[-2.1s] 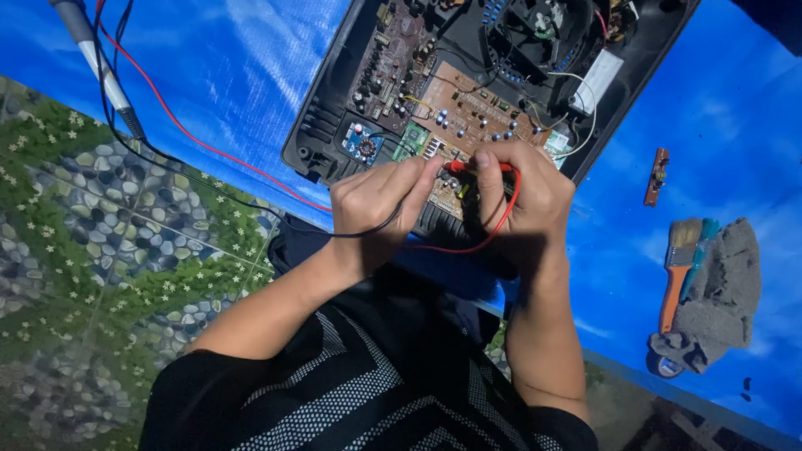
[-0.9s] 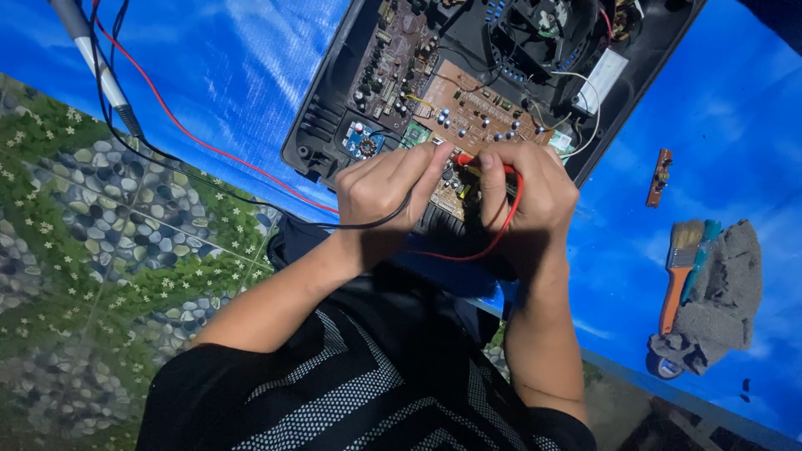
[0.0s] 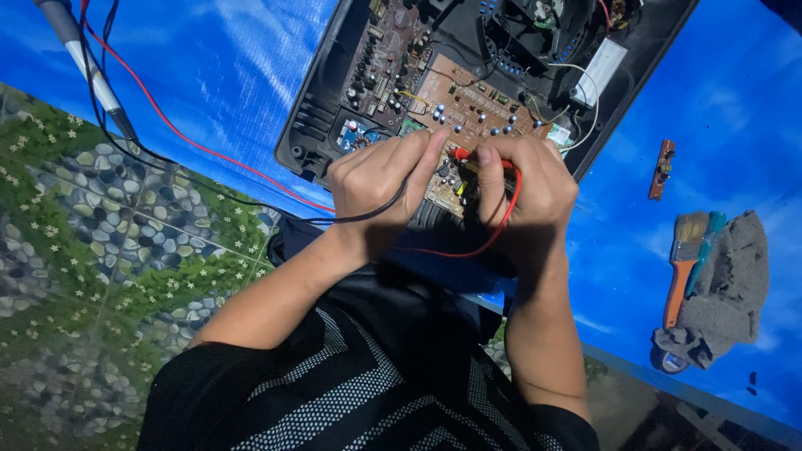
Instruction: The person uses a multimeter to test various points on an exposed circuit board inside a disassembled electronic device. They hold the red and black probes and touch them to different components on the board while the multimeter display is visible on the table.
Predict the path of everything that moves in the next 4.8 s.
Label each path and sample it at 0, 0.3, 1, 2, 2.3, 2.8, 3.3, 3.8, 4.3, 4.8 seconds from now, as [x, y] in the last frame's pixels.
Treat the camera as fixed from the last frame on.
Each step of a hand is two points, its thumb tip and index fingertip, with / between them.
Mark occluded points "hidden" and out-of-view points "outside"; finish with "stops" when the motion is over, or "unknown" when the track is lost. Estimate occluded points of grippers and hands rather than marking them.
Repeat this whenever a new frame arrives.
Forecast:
red multimeter probe with lead: [469, 155] [468, 155] [482, 153] [498, 158] [489, 158] [487, 156] [488, 175] [482, 178] stops
black multimeter probe with lead: [407, 182] [409, 183] [407, 175] [415, 164] [415, 164] [415, 164] [409, 186] [417, 196] stops
left hand: [442, 140]/[435, 151] [444, 143]/[437, 157] [439, 135]/[434, 154] [449, 128]/[442, 154] [448, 126]/[443, 151] [446, 125]/[443, 148] [449, 146]/[445, 168] [453, 160]/[445, 171] [456, 153]/[448, 170] [458, 154]/[446, 172]
right hand: [479, 145]/[469, 154] [482, 146]/[472, 155] [502, 142]/[491, 153] [529, 140]/[516, 159] [513, 141]/[501, 163] [510, 142]/[502, 162] [514, 166]/[505, 184] [503, 175]/[495, 188] [493, 184]/[486, 193] [496, 182]/[485, 193]

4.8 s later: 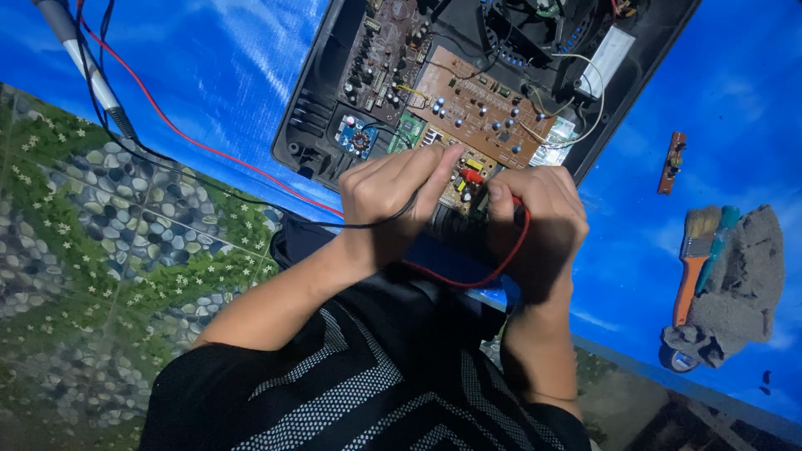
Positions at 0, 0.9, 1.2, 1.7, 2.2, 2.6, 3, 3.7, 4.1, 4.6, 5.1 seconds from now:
red multimeter probe with lead: [477, 178] [481, 180] [481, 181] [481, 181] [480, 182] [481, 183] [474, 191] [471, 194] [472, 193] [467, 196] [466, 197]
left hand: [456, 150]/[445, 169] [455, 152]/[443, 173] [454, 153]/[442, 171] [455, 152]/[443, 174] [455, 153]/[442, 173] [455, 153]/[441, 174] [443, 167]/[434, 182] [446, 162]/[434, 185] [443, 172]/[431, 189] [440, 168]/[428, 192] [439, 169]/[424, 194]
right hand: [497, 178]/[486, 190] [502, 180]/[493, 190] [500, 180]/[491, 191] [501, 177]/[492, 190] [498, 180]/[489, 191] [500, 181]/[491, 191] [493, 191]/[486, 199] [482, 191]/[479, 201] stops

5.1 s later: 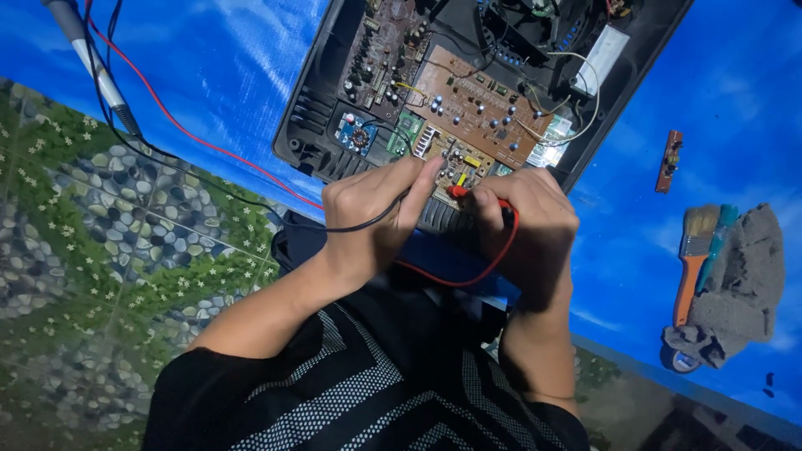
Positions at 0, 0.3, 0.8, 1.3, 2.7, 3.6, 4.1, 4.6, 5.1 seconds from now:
red multimeter probe with lead: [464, 192] [459, 193] [452, 193] [489, 195] [509, 202] stops
black multimeter probe with lead: [405, 194] [396, 195] [394, 194] [409, 197] [447, 203] [454, 250] [444, 252] [439, 257] [447, 256]
left hand: [437, 162]/[422, 188] [429, 160]/[416, 187] [426, 161]/[415, 186] [450, 163]/[435, 188] [485, 169]/[471, 185] [507, 227]/[496, 224] [485, 229]/[476, 228] [476, 226]/[460, 243] [493, 225]/[474, 237]
right hand: [478, 186]/[473, 199] [474, 187]/[469, 199] [467, 185]/[462, 199] [508, 195]/[503, 206] [534, 204]/[521, 211] stops

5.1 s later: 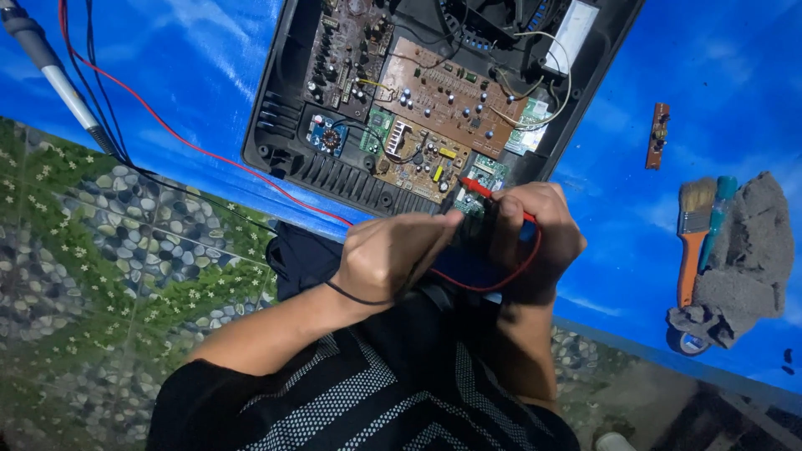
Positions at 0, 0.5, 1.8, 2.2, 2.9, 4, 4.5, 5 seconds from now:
black multimeter probe with lead: [420, 254] [416, 227] [425, 185] [431, 160] [437, 151] [424, 154] [425, 154] [407, 153]
left hand: [465, 219]/[446, 233] [455, 202]/[436, 216] [472, 128]/[432, 181] [464, 103]/[435, 172] [468, 100]/[442, 163] [457, 106]/[431, 167] [460, 109]/[434, 169] [442, 101]/[416, 166]

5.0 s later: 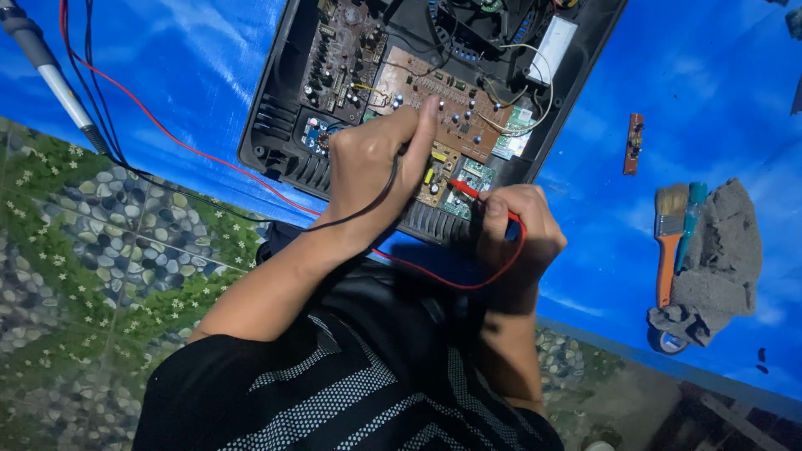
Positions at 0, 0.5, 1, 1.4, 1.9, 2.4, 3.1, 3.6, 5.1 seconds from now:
red multimeter probe with lead: [471, 192] [467, 189] [466, 188] [467, 188] [465, 188] [471, 188] [443, 168] stops
black multimeter probe with lead: [402, 152] [406, 153] [410, 150] [406, 150] [403, 152] [370, 153] [357, 163] [369, 168] [379, 184]
left hand: [437, 103]/[411, 165] [438, 106]/[412, 168] [442, 104]/[417, 165] [439, 105]/[412, 164] [438, 103]/[411, 167] [408, 95]/[384, 163] [387, 106]/[367, 172] [401, 113]/[381, 172] [411, 114]/[386, 176]
right hand: [496, 199]/[482, 199] [488, 194]/[476, 198] [487, 193]/[476, 198] [488, 191]/[476, 198] [489, 194]/[477, 198] [495, 198]/[478, 195] [463, 176]/[456, 182] [455, 177]/[452, 184] [452, 177]/[448, 186]

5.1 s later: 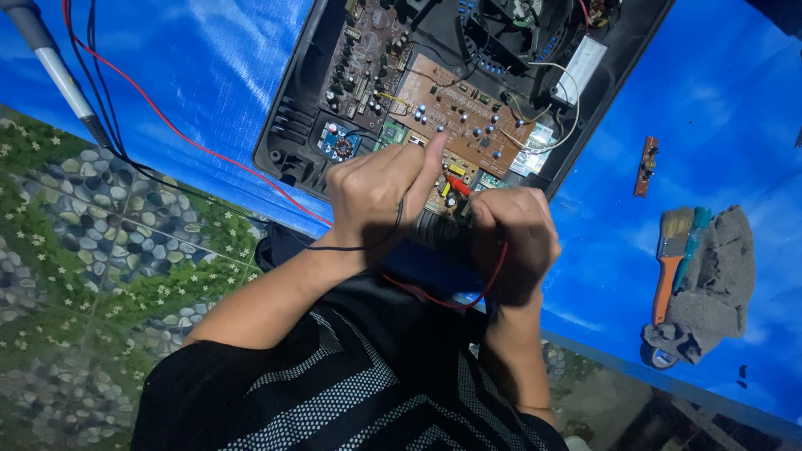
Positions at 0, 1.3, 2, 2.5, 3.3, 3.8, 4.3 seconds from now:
black multimeter probe with lead: [403, 200] [400, 202] [402, 197] [399, 196] [401, 193] [403, 184] [401, 183]
right hand: [476, 196]/[469, 203] [487, 197]/[475, 204] [493, 191]/[479, 197] [499, 188]/[482, 194] [503, 185]/[488, 190] [507, 181]/[489, 192] [509, 183]/[493, 189]

